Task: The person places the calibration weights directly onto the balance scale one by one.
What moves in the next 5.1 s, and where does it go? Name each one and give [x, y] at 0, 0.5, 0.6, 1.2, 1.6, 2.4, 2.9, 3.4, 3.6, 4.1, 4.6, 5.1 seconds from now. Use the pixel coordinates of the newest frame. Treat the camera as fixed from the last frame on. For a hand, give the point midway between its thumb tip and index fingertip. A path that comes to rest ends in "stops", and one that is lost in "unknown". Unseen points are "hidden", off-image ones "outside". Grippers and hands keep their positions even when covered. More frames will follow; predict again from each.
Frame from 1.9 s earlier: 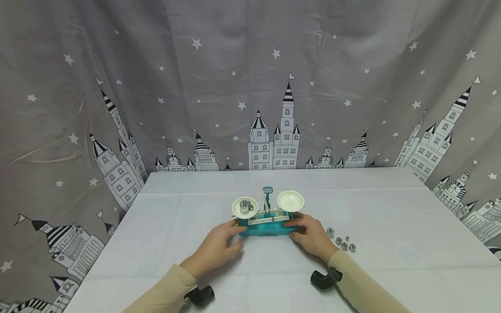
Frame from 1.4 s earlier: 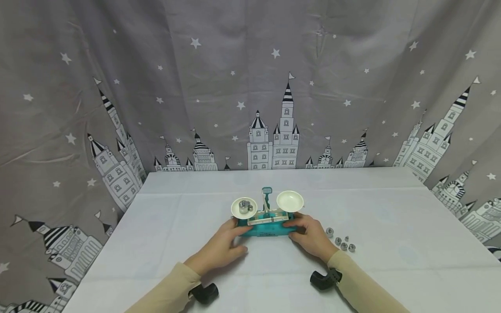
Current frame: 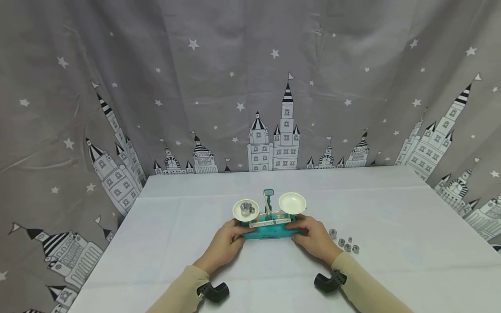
right hand: [279, 231] [287, 231] [293, 228] [358, 210] [353, 228] [342, 238] stops

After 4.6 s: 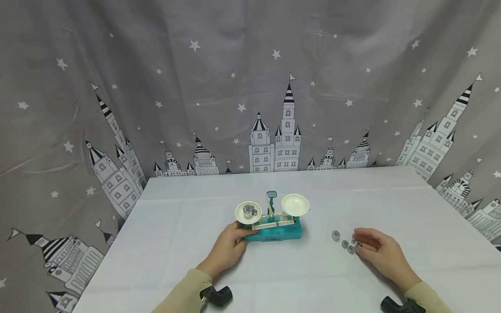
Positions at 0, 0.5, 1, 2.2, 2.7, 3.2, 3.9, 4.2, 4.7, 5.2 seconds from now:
small silver calibration weight: [359, 246] [359, 245] [359, 245] [362, 239] [360, 238] [363, 226] [346, 214] [334, 205] [316, 197] [300, 197]
right hand: [345, 240] [345, 239] [344, 239] [350, 235] [352, 235] [353, 225] [336, 214] [324, 205] [307, 197] [291, 197]

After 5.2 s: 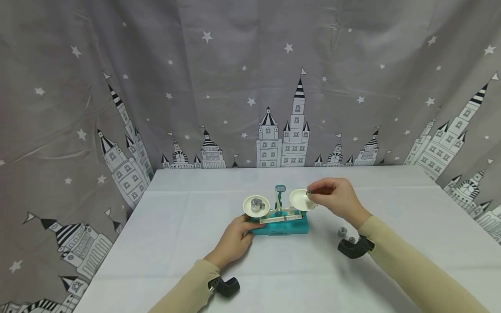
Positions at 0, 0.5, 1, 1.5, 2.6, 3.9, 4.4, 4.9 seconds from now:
small silver calibration weight: [308, 193] [298, 196] [296, 198] stops
right hand: [300, 193] [289, 196] [286, 198] [287, 199] [328, 193] [346, 234] [344, 236] [344, 237]

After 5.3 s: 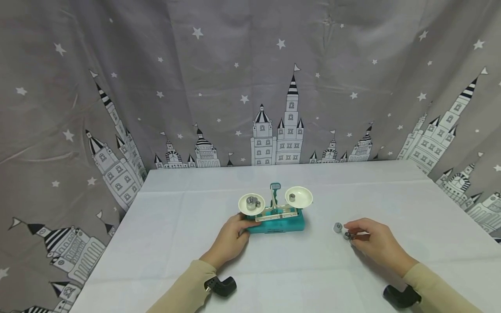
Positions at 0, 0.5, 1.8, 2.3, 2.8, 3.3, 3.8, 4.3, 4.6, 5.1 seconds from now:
small silver calibration weight: [352, 238] [353, 238] [350, 225] [342, 214] [327, 199] [306, 191] [297, 190] stops
right hand: [339, 233] [338, 235] [339, 223] [332, 213] [316, 199] [298, 190] [288, 191] stops

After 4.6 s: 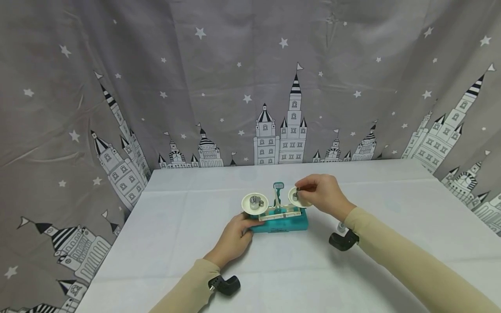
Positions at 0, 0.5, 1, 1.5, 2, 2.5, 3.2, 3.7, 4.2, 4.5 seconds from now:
right hand: [289, 190] [289, 190] [289, 192] [305, 185] [343, 197] [352, 217] [345, 229] stops

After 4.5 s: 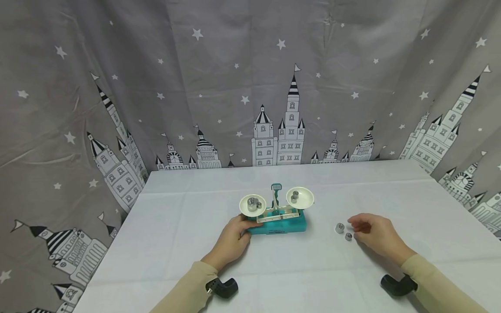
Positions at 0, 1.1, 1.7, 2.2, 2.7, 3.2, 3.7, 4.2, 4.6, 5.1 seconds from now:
tiny silver calibration weight: [358, 235] [358, 235] [358, 235] hidden hidden hidden hidden hidden hidden [350, 220]

